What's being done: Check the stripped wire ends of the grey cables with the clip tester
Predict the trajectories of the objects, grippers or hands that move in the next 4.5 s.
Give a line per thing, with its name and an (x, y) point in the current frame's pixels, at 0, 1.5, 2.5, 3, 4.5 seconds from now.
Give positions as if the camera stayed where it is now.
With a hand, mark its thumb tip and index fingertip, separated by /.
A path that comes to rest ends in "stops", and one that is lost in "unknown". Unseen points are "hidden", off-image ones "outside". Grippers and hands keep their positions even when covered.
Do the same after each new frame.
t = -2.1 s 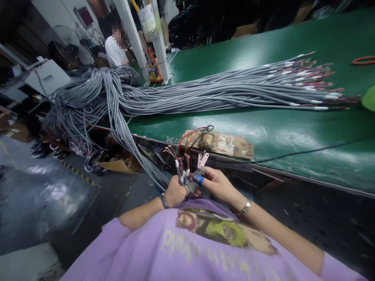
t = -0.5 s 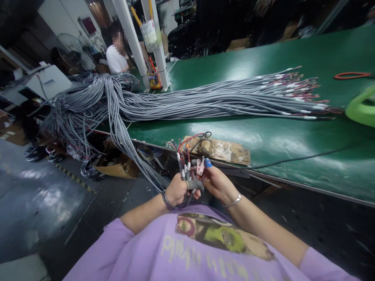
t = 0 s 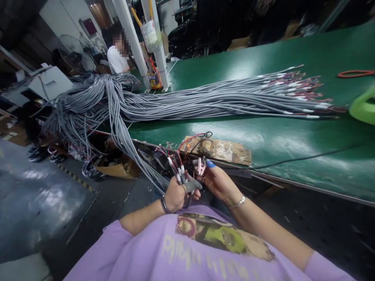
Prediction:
right hand: (204, 159)/(196, 164) (204, 160)/(193, 165) (198, 178)/(199, 182) (196, 180)/(197, 182) (205, 159)/(191, 163)

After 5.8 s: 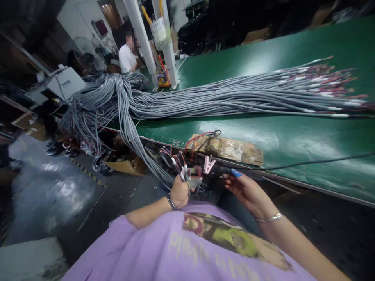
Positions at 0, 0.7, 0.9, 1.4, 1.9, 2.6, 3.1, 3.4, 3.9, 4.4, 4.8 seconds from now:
bunch of grey cables with stripped ends: (184, 175) (210, 185) (194, 186) (159, 180) (179, 184) (186, 181) (188, 180) (188, 180) (178, 176) (187, 180) (180, 177)
left hand: (203, 179)/(199, 172) (220, 209)/(219, 179) (218, 205)/(220, 184) (172, 176)/(181, 181) (198, 187)/(201, 189) (207, 189)/(203, 192) (210, 188)/(203, 192) (211, 191)/(201, 196) (198, 178)/(193, 185) (207, 187)/(199, 196) (201, 180)/(197, 187)
right hand: (229, 171)/(226, 173) (207, 198)/(207, 200) (207, 191)/(203, 194) (220, 183)/(217, 182) (196, 192)/(199, 196) (203, 180)/(207, 181) (202, 182)/(207, 184) (199, 184)/(205, 186) (197, 181)/(201, 181) (197, 181)/(202, 186) (198, 180)/(205, 184)

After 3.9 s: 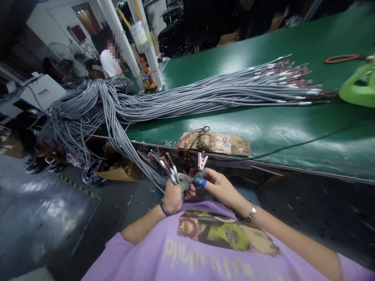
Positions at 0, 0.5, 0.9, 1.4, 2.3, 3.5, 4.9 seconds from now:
bunch of grey cables with stripped ends: (175, 177) (184, 179) (177, 177) (175, 177) (178, 178) (187, 169) (182, 171)
left hand: (194, 176)/(190, 184) (204, 184)/(197, 194) (197, 178)/(194, 185) (194, 176)/(189, 183) (199, 180)/(192, 189) (205, 178)/(197, 180) (202, 176)/(194, 181)
right hand: (194, 180)/(198, 179) (194, 179)/(199, 183) (195, 179)/(201, 181) (196, 183)/(202, 185) (208, 165)/(212, 168) (203, 151)/(197, 163) (202, 153)/(194, 162)

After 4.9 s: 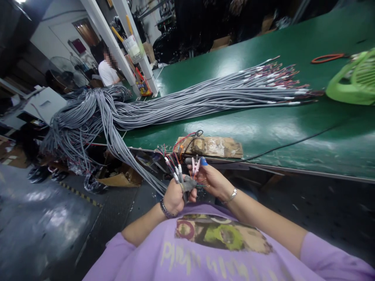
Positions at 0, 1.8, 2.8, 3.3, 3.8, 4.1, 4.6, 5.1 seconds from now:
bunch of grey cables with stripped ends: (179, 176) (181, 180) (182, 176) (179, 178) (182, 186) (188, 186) (181, 183) (179, 183)
left hand: (198, 181)/(191, 185) (201, 180)/(195, 187) (201, 178)/(197, 184) (198, 179)/(194, 186) (204, 190)/(198, 198) (210, 194)/(201, 203) (200, 185)/(197, 193) (198, 183)/(195, 191)

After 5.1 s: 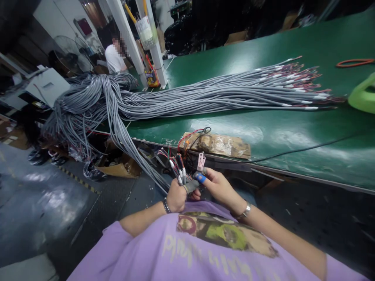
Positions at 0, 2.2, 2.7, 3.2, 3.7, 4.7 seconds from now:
bunch of grey cables with stripped ends: (181, 177) (186, 171) (184, 174) (186, 171) stops
left hand: (201, 179)/(196, 187) (208, 175)/(200, 180) (205, 179)/(198, 186) (207, 176)/(200, 181) (205, 179)/(198, 185) (204, 174)/(199, 179)

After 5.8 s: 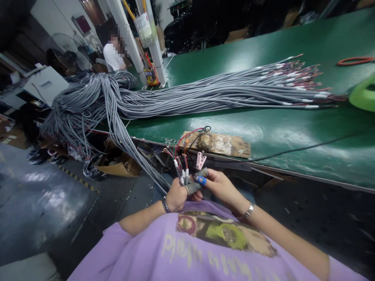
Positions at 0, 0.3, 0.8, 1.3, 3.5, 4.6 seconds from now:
left hand: (203, 182)/(199, 190) (200, 179)/(197, 186) (200, 177)/(196, 183) (204, 173)/(200, 179) (202, 173)/(197, 179) (202, 181)/(197, 189)
right hand: (195, 177)/(198, 182) (195, 176)/(200, 181) (207, 159)/(202, 169) (202, 153)/(191, 163) unknown

